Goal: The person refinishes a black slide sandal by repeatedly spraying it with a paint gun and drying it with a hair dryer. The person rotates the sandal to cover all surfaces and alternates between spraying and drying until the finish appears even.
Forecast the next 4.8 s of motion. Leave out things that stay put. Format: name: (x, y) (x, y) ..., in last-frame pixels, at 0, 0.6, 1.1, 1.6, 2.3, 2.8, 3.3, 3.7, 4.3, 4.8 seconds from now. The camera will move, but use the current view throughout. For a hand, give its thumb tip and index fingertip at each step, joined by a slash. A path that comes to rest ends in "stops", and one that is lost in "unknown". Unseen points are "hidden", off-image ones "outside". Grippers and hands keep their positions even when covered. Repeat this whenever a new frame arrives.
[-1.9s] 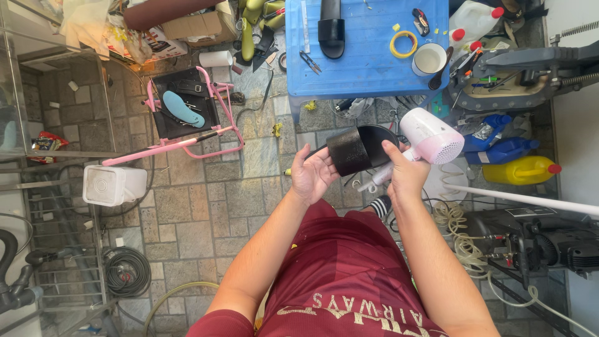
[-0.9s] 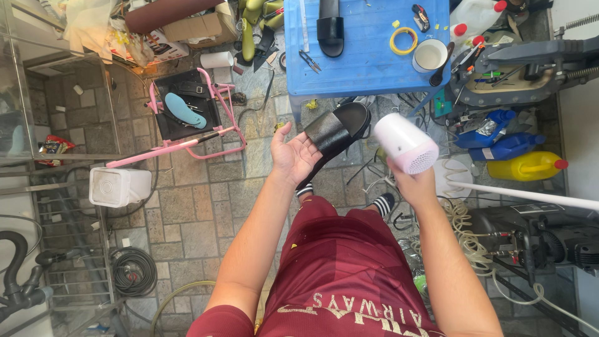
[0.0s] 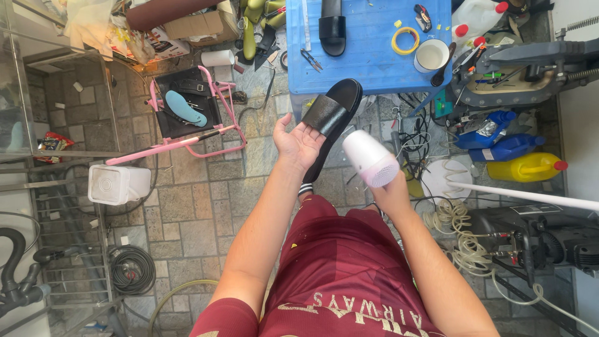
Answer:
black slide sandal: (329, 120) (339, 108) (340, 114) (348, 143) (341, 141) (336, 150) (333, 152) (332, 152) (342, 155) (334, 153)
pink and white hair dryer: (372, 160) (392, 157) (402, 163) (415, 164) (453, 143) (404, 134) (400, 136) (394, 139) (426, 163) (408, 154)
left hand: (287, 114)/(317, 110) (295, 115)/(326, 101) (309, 122)/(340, 110) (321, 108)/(318, 107) (331, 169)/(333, 146) (325, 177)/(331, 157) (319, 177)/(324, 158) (320, 176)/(324, 159) (328, 175)/(336, 161) (323, 180)/(325, 162)
right hand: (363, 180)/(365, 162) (352, 172)/(365, 158) (365, 170)/(380, 157) (381, 176)/(389, 162) (439, 158)/(443, 153) (406, 150)/(400, 149) (402, 153)/(400, 149) (397, 156)/(394, 152) (414, 180)/(417, 175) (397, 174)/(404, 170)

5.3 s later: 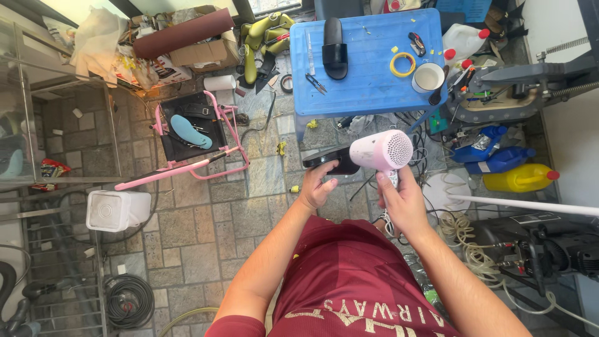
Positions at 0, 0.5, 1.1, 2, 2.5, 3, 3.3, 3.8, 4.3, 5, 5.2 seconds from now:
black slide sandal: (337, 159) (338, 160) (339, 157) (323, 152) (332, 151) (336, 156) (337, 146) (338, 142) stops
pink and white hair dryer: (382, 154) (384, 149) (416, 148) (424, 143) (439, 149) (430, 155) (426, 154) (383, 173) (426, 140) (394, 162) (402, 157)
left hand: (336, 182)/(337, 164) (333, 181)/(335, 164) (323, 182)/(328, 166) (276, 161)/(299, 151) (260, 145)/(300, 140) (270, 145)/(310, 146) (273, 142)/(312, 142) stops
right hand: (380, 175)/(380, 167) (383, 171)/(381, 168) (413, 165)/(412, 163) (424, 162)/(420, 159) (426, 166)/(429, 155) (420, 167)/(426, 149) (413, 167)/(421, 151) (381, 187)/(386, 170) (410, 157)/(421, 140) (391, 177)/(399, 160) (395, 172)/(407, 166)

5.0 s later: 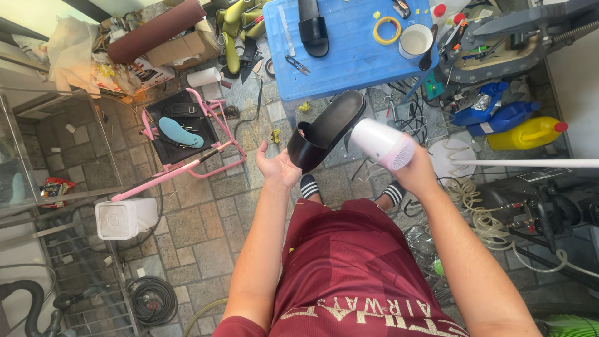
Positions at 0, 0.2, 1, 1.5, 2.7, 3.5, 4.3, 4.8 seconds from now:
black slide sandal: (325, 130) (325, 130) (338, 143) (337, 161) (336, 130) (309, 140) (333, 150) (351, 150)
pink and white hair dryer: (383, 145) (390, 139) (441, 125) (397, 147) (394, 142) (328, 132) (395, 108) (534, 112)
left hand: (263, 140)/(300, 133) (264, 140)/(300, 132) (271, 127)/(309, 131) (307, 107)/(329, 126) (344, 152)/(336, 145) (297, 154)/(299, 143) (324, 157)/(326, 159) (346, 158)/(345, 160)
right hand: (381, 161)/(387, 142) (385, 155)/(397, 147) (406, 133)/(409, 122) (378, 176)/(374, 149) (370, 163)/(372, 145) (348, 150)/(351, 145) (397, 136)/(416, 124) (487, 143)/(500, 143)

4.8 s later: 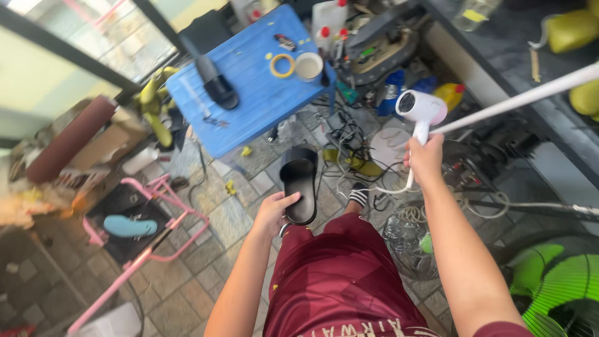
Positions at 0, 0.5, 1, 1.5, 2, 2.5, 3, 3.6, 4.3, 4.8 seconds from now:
black slide sandal: (299, 184) (304, 189) (304, 181) (317, 175) (321, 177) (296, 165) (279, 148) (304, 144) (306, 143) (304, 124)
pink and white hair dryer: (422, 110) (512, 57) (501, 38) (508, 63) stops
metal paint spray gun: hidden hidden hidden outside (574, 198) (493, 187) (411, 175) (337, 143) (336, 141) (342, 135)
left hand: (297, 193)/(298, 194) (300, 203)/(299, 198) (296, 197)/(302, 194) (308, 193)/(308, 184) (307, 191)/(309, 183) (288, 181)/(273, 160) (268, 142)/(249, 126) (292, 142)/(270, 133) (296, 144)/(276, 136) (300, 144)/(290, 128)
right hand: (411, 138)/(422, 135) (489, 89)/(517, 73) (497, 99)/(520, 72) (507, 200)/(524, 207) outside (558, 208)/(561, 211) (391, 191)/(387, 183) (325, 159)/(329, 165) (327, 157)/(334, 161) (331, 149)/(336, 155)

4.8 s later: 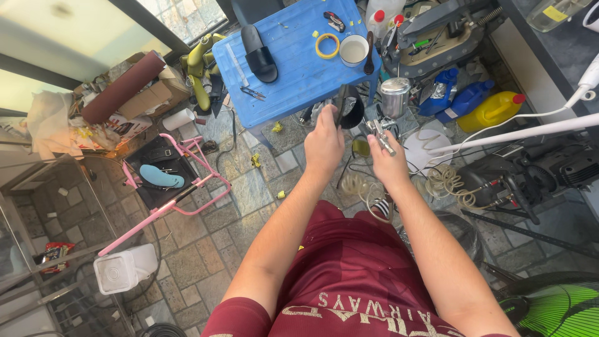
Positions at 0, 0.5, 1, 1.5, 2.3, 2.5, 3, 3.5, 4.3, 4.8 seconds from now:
black slide sandal: (347, 107) (358, 100) (357, 100) (351, 105) (351, 130) (351, 130) (355, 129) (354, 131) (354, 130) (354, 112)
left hand: (339, 127)/(332, 109) (344, 135)/(339, 120) (343, 136)/(338, 121) (343, 134)/(337, 123) (334, 137)/(322, 134) (334, 136)/(323, 134) (337, 135)/(325, 133) (339, 135)/(323, 133) (341, 138)/(322, 130) (341, 134)/(328, 120)

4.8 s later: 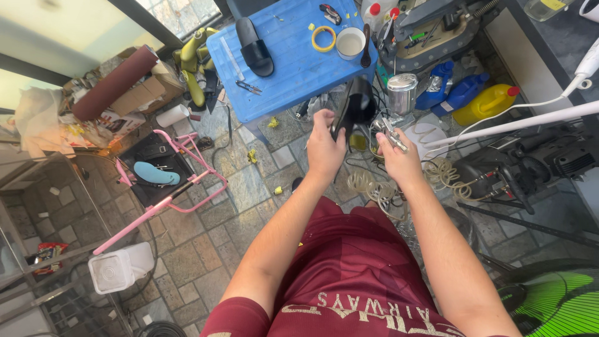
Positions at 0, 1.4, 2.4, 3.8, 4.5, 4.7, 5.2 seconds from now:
black slide sandal: (356, 107) (355, 94) (358, 125) (358, 128) (361, 125) (360, 113) (365, 104)
left hand: (342, 129)/(329, 115) (341, 130)/(336, 121) (340, 133)/(329, 134) (346, 137)/(328, 134) (348, 138)/(331, 132) (348, 138)/(337, 133) (350, 139)/(342, 131)

